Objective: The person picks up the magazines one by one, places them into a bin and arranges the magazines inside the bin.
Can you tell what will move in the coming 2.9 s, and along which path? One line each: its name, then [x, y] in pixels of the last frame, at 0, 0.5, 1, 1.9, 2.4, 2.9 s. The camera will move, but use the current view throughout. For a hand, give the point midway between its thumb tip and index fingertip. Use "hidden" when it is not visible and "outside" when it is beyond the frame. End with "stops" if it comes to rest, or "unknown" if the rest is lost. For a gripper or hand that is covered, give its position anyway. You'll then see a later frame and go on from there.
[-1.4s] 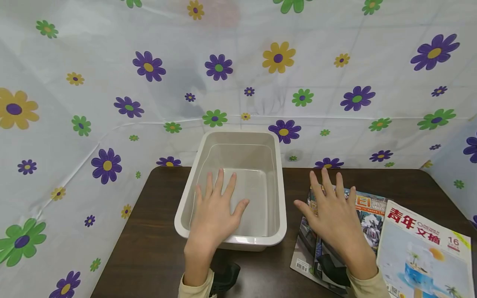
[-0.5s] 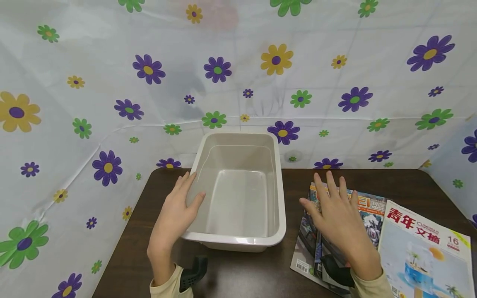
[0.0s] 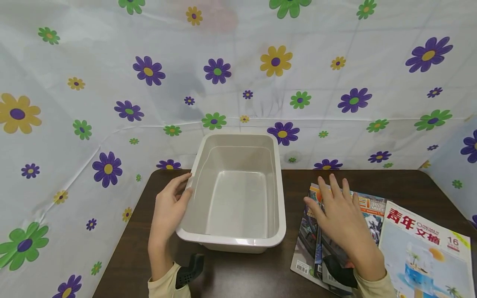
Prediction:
right hand: [313, 189] [321, 192] [325, 193] [332, 193] [345, 193] [369, 193]

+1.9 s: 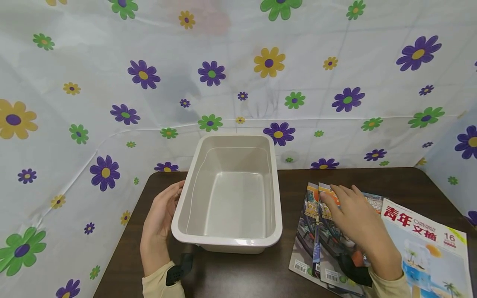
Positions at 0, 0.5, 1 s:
right hand: [328, 191] [341, 191] [365, 191]

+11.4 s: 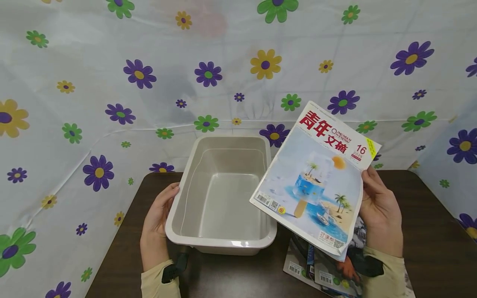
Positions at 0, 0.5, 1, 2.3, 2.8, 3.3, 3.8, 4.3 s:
white magazine with red title and blue popsicle cover: hidden [306, 176] [301, 177] [273, 179] [264, 183] [258, 185] [253, 187] [249, 187]

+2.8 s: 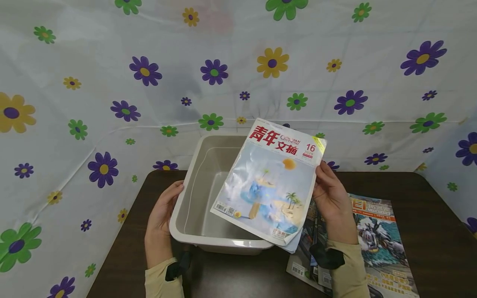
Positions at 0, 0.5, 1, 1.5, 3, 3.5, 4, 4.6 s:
white magazine with red title and blue popsicle cover: [269, 183] [262, 185] [258, 187] [254, 187] [238, 208] stops
right hand: [318, 162] [311, 163] [306, 164] [301, 166] [291, 165] stops

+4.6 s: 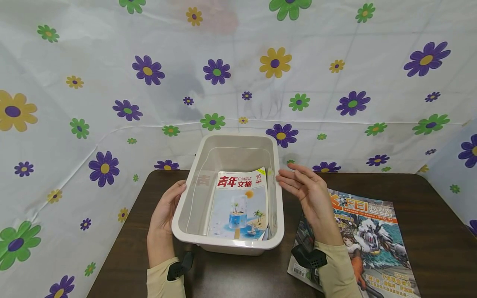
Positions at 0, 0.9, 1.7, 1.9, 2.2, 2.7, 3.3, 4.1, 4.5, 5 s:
right hand: [294, 167] [294, 167] [297, 167] [299, 167] [301, 167] [306, 166] [316, 167] [322, 167] [328, 170] [333, 173]

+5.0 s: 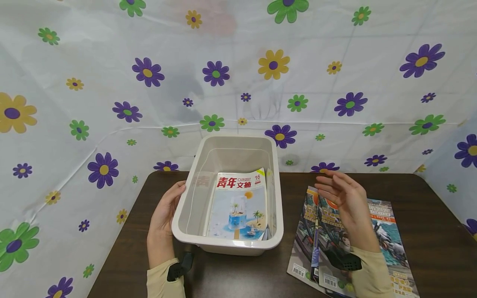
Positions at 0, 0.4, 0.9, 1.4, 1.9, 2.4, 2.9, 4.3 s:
right hand: [332, 173] [334, 175] [341, 179] [347, 179] [352, 181] [361, 182] [366, 188] [379, 202]

